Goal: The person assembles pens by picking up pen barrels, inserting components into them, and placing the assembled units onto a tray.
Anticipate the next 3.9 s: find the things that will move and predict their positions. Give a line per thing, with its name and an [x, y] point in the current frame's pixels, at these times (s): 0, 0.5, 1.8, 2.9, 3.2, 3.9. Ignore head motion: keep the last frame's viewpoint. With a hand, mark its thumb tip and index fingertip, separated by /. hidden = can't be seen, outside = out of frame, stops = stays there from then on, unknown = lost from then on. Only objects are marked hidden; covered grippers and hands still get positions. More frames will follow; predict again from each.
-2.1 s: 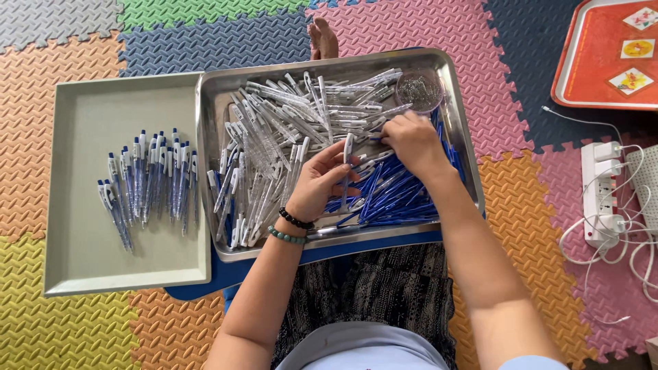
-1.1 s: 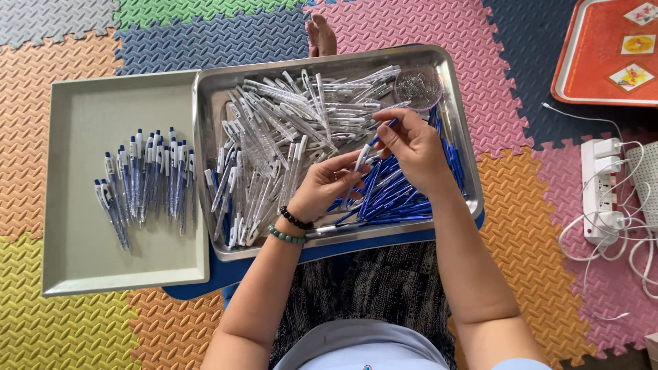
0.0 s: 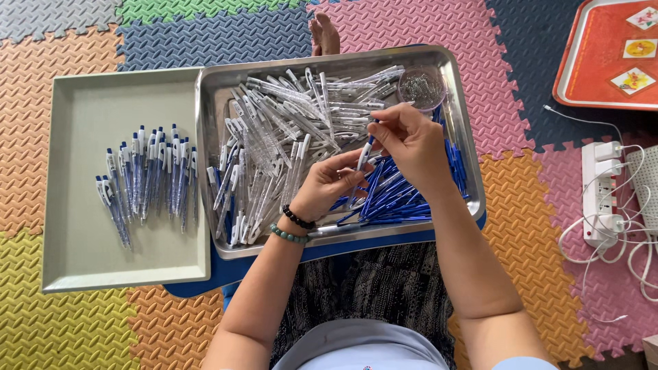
clear pen barrel with white clip: [360, 168] [358, 167] [168, 144] hidden hidden hidden
clear pen barrel with white clip: hidden hidden hidden [307, 201] [332, 178] [354, 163]
left hand: [364, 174]/[366, 149] [361, 173]/[363, 148] [173, 159]/[166, 130] [308, 199]/[301, 197] [342, 162]/[339, 155] [358, 159]/[362, 141]
right hand: [369, 127]/[371, 117] [371, 124]/[371, 124] [412, 148]/[412, 144] [431, 95]/[433, 92] [418, 92]/[420, 86] [432, 73]/[438, 68]

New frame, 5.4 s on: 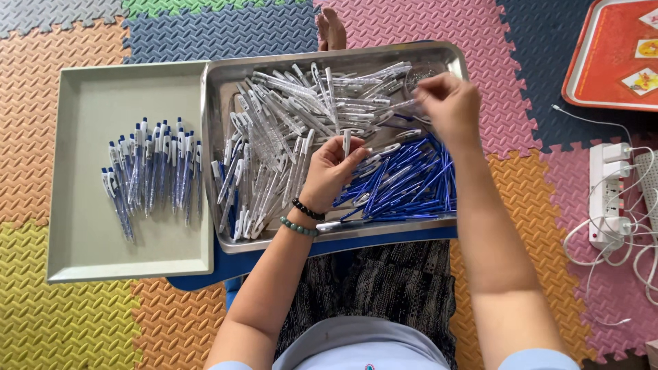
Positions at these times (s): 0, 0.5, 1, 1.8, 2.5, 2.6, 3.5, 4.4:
clear pen barrel with white clip: [347, 156] [344, 153] [365, 163] [362, 166] [351, 162] [350, 162] [363, 174] [362, 172]
blue ink refill: hidden hidden hidden hidden [367, 198] [366, 198] [411, 118] [363, 173]
small metal spring: [415, 96] [360, 154] [385, 124] hidden hidden hidden hidden hidden
left hand: [364, 149]/[361, 141] [365, 152]/[354, 150] [362, 157]/[372, 145] [360, 159]/[369, 149] [349, 149]/[359, 135] [348, 149]/[358, 135] [363, 166]/[374, 155] [362, 164]/[373, 154]
right hand: [415, 93]/[417, 85] [359, 164]/[360, 146] [382, 127]/[389, 112] [377, 149]/[376, 135] [374, 193]/[378, 190] [374, 189]/[378, 188] [418, 115]/[442, 90] [381, 142]/[379, 139]

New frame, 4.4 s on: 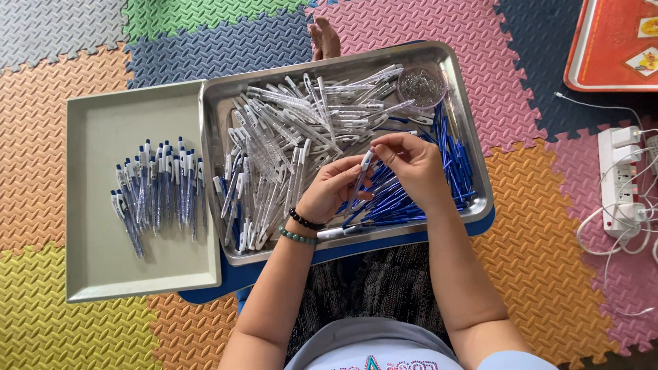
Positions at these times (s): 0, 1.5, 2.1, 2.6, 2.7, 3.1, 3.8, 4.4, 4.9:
clear pen barrel with white clip: [361, 176] [340, 159] [357, 163] [360, 167] [359, 167] [360, 167] [359, 164] [358, 163] [284, 149]
blue pen push button: hidden [379, 168] [395, 129] [379, 135] [378, 136] [374, 139] [367, 143] [364, 144] hidden
left hand: [360, 168]/[370, 157] [356, 159]/[355, 149] [354, 161]/[366, 151] [356, 166]/[366, 154] [355, 166]/[365, 155] [355, 165]/[367, 155] [354, 162]/[366, 155] [354, 160]/[365, 153] [287, 149]/[290, 121]
right hand: [375, 146]/[373, 143] [372, 174]/[375, 167] [386, 136]/[392, 114] [377, 133]/[383, 116] [374, 135]/[383, 120] [370, 134]/[377, 125] [366, 138]/[368, 132] [364, 138]/[363, 137] [399, 136]/[399, 132]

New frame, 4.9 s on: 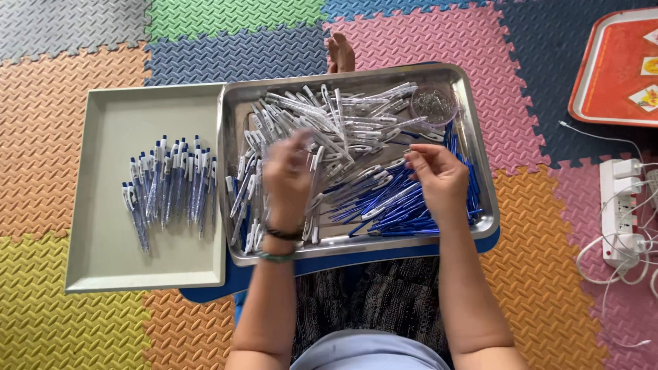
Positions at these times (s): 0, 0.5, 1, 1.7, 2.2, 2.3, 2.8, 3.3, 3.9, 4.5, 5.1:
clear pen barrel with white clip: [298, 156] [177, 173] hidden hidden hidden hidden hidden hidden hidden hidden hidden
clear pen barrel with white clip: hidden hidden [224, 190] [287, 152] [359, 169] [358, 167] [360, 169] [361, 171] [363, 173] [359, 169] [363, 175]
blue ink refill: hidden hidden hidden hidden hidden hidden hidden hidden hidden [375, 218] [417, 122]
small metal spring: hidden hidden hidden hidden hidden hidden [438, 100] [391, 127] [377, 143] hidden hidden
left hand: [300, 156]/[306, 130] [192, 172]/[178, 151] [231, 183]/[220, 175] [290, 137]/[287, 121] [362, 161]/[365, 140] [359, 161]/[363, 142] [359, 163]/[365, 147] [361, 164]/[368, 150] [363, 166]/[372, 152] [357, 162]/[366, 148] [363, 167]/[371, 154]
right hand: [410, 152]/[411, 148] [438, 156]/[439, 153] [466, 151]/[468, 148] [452, 144]/[455, 142] [434, 150]/[435, 145] [441, 135]/[442, 132] [439, 102]/[442, 100] [395, 123]/[396, 117] [374, 145]/[377, 140] [384, 194]/[385, 194] [413, 131]/[451, 91]

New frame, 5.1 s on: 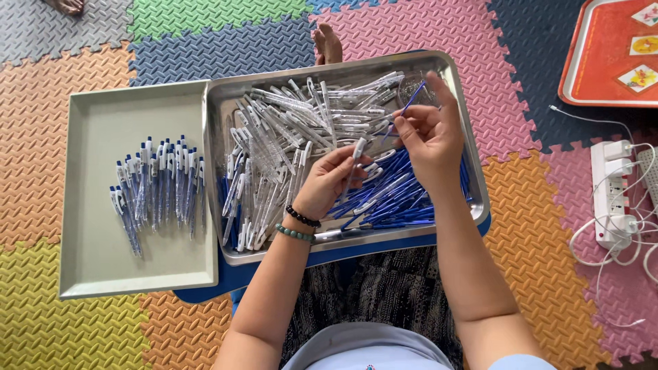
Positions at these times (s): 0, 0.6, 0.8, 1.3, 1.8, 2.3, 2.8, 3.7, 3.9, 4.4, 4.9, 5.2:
blue ink refill: [403, 111] [377, 121] [366, 139] [354, 169] [343, 167] [345, 168] hidden hidden hidden hidden hidden hidden
blue pen push button: hidden hidden hidden hidden hidden [394, 158] [386, 130] [375, 133] [373, 132] [368, 142] stops
left hand: [352, 159]/[360, 145] [355, 162]/[363, 148] [355, 161]/[363, 146] [353, 160]/[361, 145] [339, 154]/[348, 139] [344, 156]/[353, 140] [356, 166]/[366, 153] [356, 166]/[365, 151] stops
right hand: [400, 120]/[436, 78] [375, 129]/[397, 84] [367, 138]/[373, 108] [384, 133]/[382, 126] [412, 156]/[411, 152] [395, 164]/[398, 159] [389, 124]/[394, 111] [374, 132]/[376, 119] [371, 130]/[371, 118] [366, 133]/[367, 126] [362, 135]/[363, 137] [359, 137]/[360, 140]

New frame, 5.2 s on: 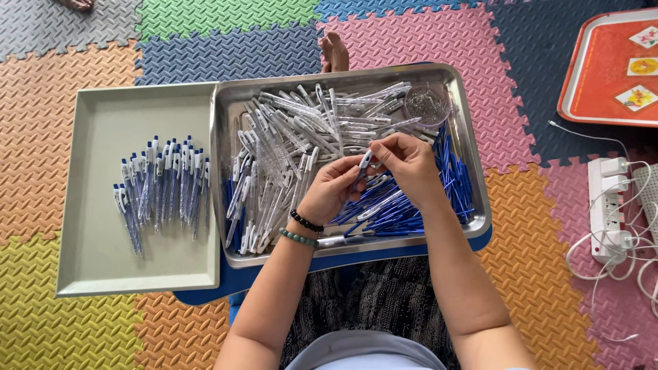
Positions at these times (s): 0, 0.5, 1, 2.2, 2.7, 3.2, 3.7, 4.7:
clear pen barrel with white clip: [361, 172] [362, 167] [179, 157] hidden hidden hidden hidden hidden
clear pen barrel with white clip: hidden hidden hidden [304, 166] [371, 177] stops
left hand: [358, 169]/[368, 156] [358, 169]/[365, 148] [189, 171]/[177, 134] [309, 167]/[304, 158] [369, 167]/[369, 151] [369, 171]/[372, 155] [363, 168]/[367, 152] [364, 169]/[368, 152]
right hand: [368, 144]/[368, 147] [389, 138]/[388, 130] [434, 153]/[432, 149] [443, 173]/[445, 169] [429, 113]/[425, 110] [424, 108]/[431, 106] [419, 115]/[425, 109] [410, 139]/[413, 141]

